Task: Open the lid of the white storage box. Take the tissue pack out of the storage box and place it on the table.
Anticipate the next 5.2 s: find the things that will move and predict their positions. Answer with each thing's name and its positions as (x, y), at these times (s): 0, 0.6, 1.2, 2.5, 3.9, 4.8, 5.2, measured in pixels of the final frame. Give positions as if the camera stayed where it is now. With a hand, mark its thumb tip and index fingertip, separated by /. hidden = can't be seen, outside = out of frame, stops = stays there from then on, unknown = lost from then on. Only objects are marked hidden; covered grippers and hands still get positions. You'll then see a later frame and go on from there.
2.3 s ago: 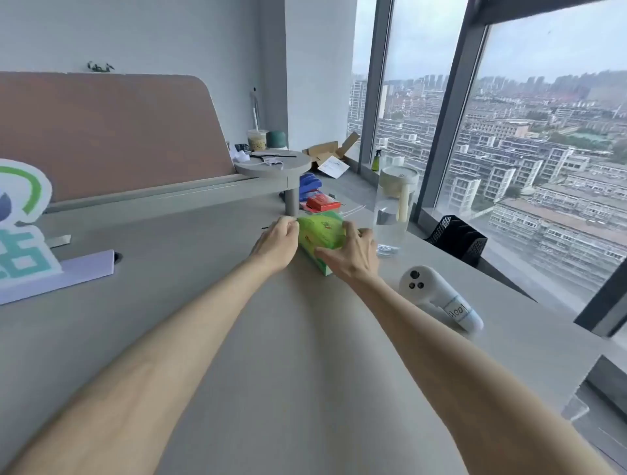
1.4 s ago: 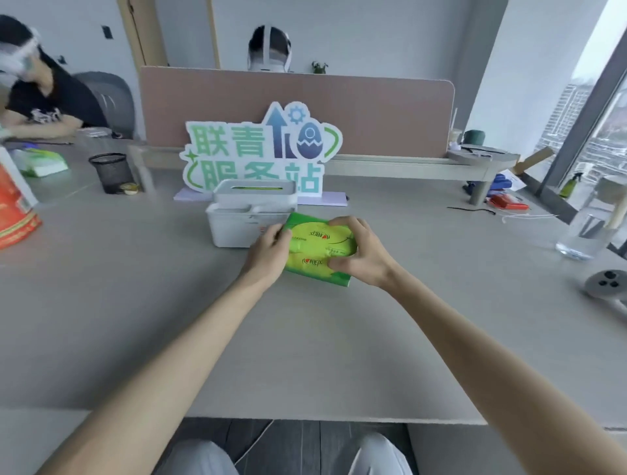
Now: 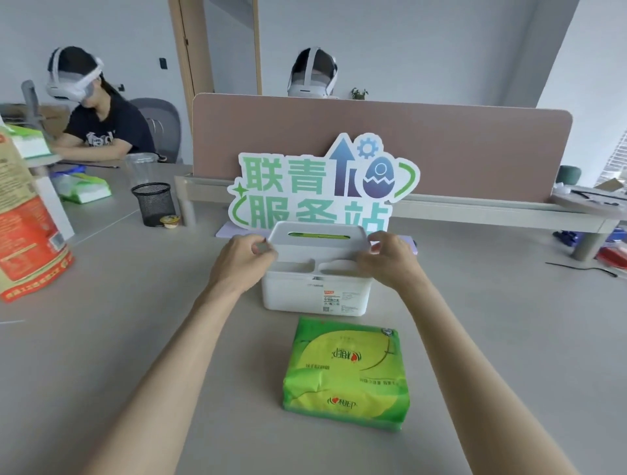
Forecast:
flat green tissue pack: (318, 236) (318, 236) (318, 236) (337, 249) (203, 238) (129, 250) (120, 251)
white slotted box lid: (317, 247) (319, 239) (427, 244) (462, 303) stops
left hand: (270, 250)/(269, 250) (264, 241)/(266, 242) (390, 236)/(378, 232) (343, 248)/(346, 242) (150, 242)/(157, 238) (101, 250)/(103, 239) (237, 250)/(246, 238)
right hand: (359, 250)/(367, 239) (366, 253)/(358, 253) (499, 242)/(493, 247) (397, 256)/(392, 250) (238, 233)/(229, 229) (152, 242)/(150, 234) (273, 248)/(264, 253)

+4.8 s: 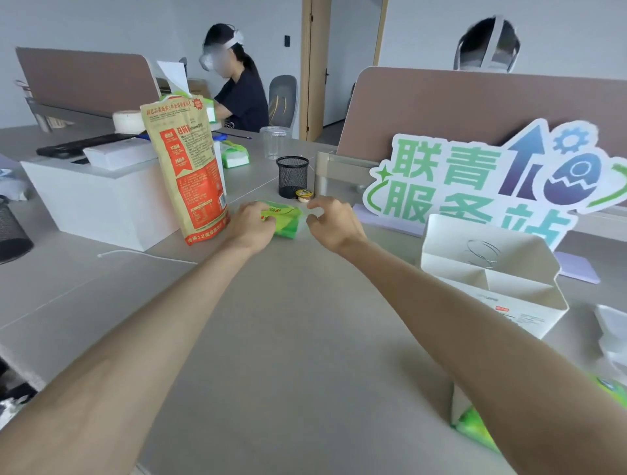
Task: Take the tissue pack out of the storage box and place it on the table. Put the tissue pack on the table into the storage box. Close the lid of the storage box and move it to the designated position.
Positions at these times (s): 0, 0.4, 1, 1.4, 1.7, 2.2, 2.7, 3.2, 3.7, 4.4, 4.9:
full green tissue pack: (480, 421) (480, 421) (480, 421) (520, 397) (537, 365) (501, 226) (479, 252) (492, 249) (485, 244) stops
white slotted box lid: (613, 338) (613, 338) (613, 338) (613, 338) (613, 338) (613, 338) (613, 338) (613, 338) (613, 338) outside (483, 238)
left hand: (269, 217)/(267, 206) (412, 243)/(417, 232) (603, 284)/(606, 280) outside/(504, 338) (534, 418)/(551, 344) (489, 242)/(496, 200) (476, 252)/(468, 245) (489, 239)/(486, 230) outside outside (482, 233)/(462, 209)
right hand: (312, 217)/(308, 208) (457, 250)/(441, 253) outside outside/(621, 395) (616, 450)/(620, 372) (538, 260)/(543, 215) (527, 257)/(511, 269) (546, 259)/(526, 258) outside outside (581, 254)/(588, 237)

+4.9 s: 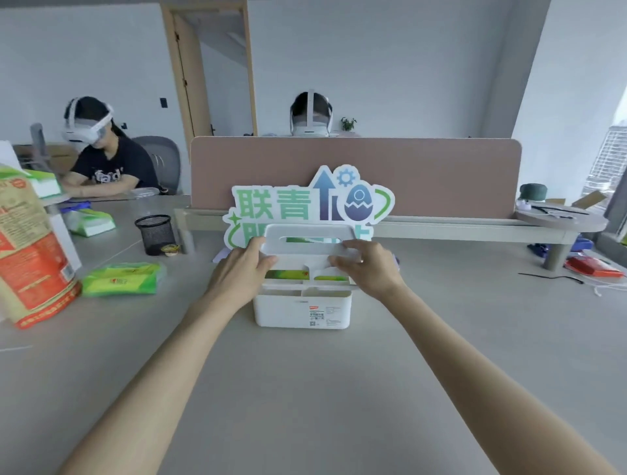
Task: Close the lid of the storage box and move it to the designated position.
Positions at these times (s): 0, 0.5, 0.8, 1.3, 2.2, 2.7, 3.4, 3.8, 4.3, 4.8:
full green tissue pack: (302, 271) (302, 271) (302, 271) (302, 271) (302, 271) (302, 271) (302, 271) (330, 249) (512, 252) (517, 252)
white slotted box lid: (308, 255) (299, 263) (299, 265) (299, 268) (299, 269) (301, 270) (301, 267) (327, 260) (515, 262) (524, 260)
white storage box: (303, 300) (303, 300) (303, 300) (303, 300) (303, 300) (303, 300) (298, 301) (326, 299) (516, 295) (534, 289)
left hand: (272, 254)/(263, 238) (260, 264)/(259, 255) (263, 268)/(266, 257) (260, 274)/(269, 257) (276, 254)/(272, 266) (277, 254)/(272, 249) (268, 273)/(258, 262) (292, 274)/(297, 268) (509, 285)/(466, 266) (519, 288)/(482, 270)
right hand: (333, 253)/(343, 241) (321, 267)/(331, 257) (329, 270)/(332, 262) (326, 275)/(328, 267) (321, 252)/(325, 270) (314, 260)/(325, 258) (325, 267)/(346, 257) (367, 273)/(353, 278) (540, 285)/(539, 289) (576, 279)/(553, 284)

